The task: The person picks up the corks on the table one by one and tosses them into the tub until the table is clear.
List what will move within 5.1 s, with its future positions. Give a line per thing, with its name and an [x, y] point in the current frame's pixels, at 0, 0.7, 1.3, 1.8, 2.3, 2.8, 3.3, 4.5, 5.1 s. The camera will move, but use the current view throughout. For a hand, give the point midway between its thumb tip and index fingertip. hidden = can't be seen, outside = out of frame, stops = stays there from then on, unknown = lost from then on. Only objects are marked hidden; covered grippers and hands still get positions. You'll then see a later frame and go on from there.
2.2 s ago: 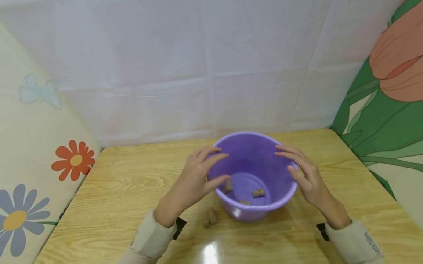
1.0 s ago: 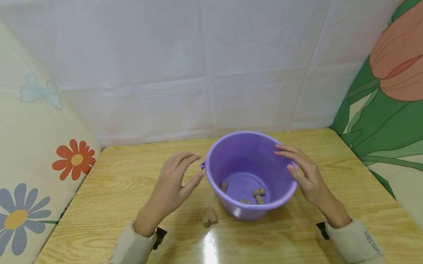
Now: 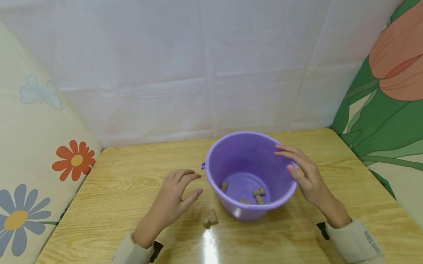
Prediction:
small brown cork: [206, 222] [206, 222] [206, 222] [206, 222] [204, 219] [200, 204] [192, 180] [207, 157] [221, 158]
left hand: [202, 186] [205, 205] [207, 219] [207, 225] [204, 219] [198, 205] [189, 183] [205, 160] [219, 160]

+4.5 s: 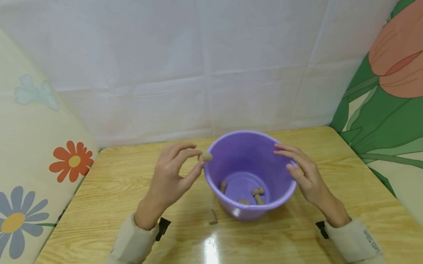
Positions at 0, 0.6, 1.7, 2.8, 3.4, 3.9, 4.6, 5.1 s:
small brown cork: [206, 157] [220, 158] [250, 197] stops
left hand: [204, 160] [217, 160] [218, 159] [201, 164] [199, 172] [203, 188] [210, 206] [213, 218]

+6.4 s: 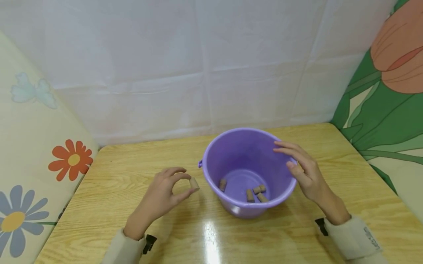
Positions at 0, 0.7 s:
small brown cork: [194, 183] [186, 160]
left hand: [193, 187] [184, 164]

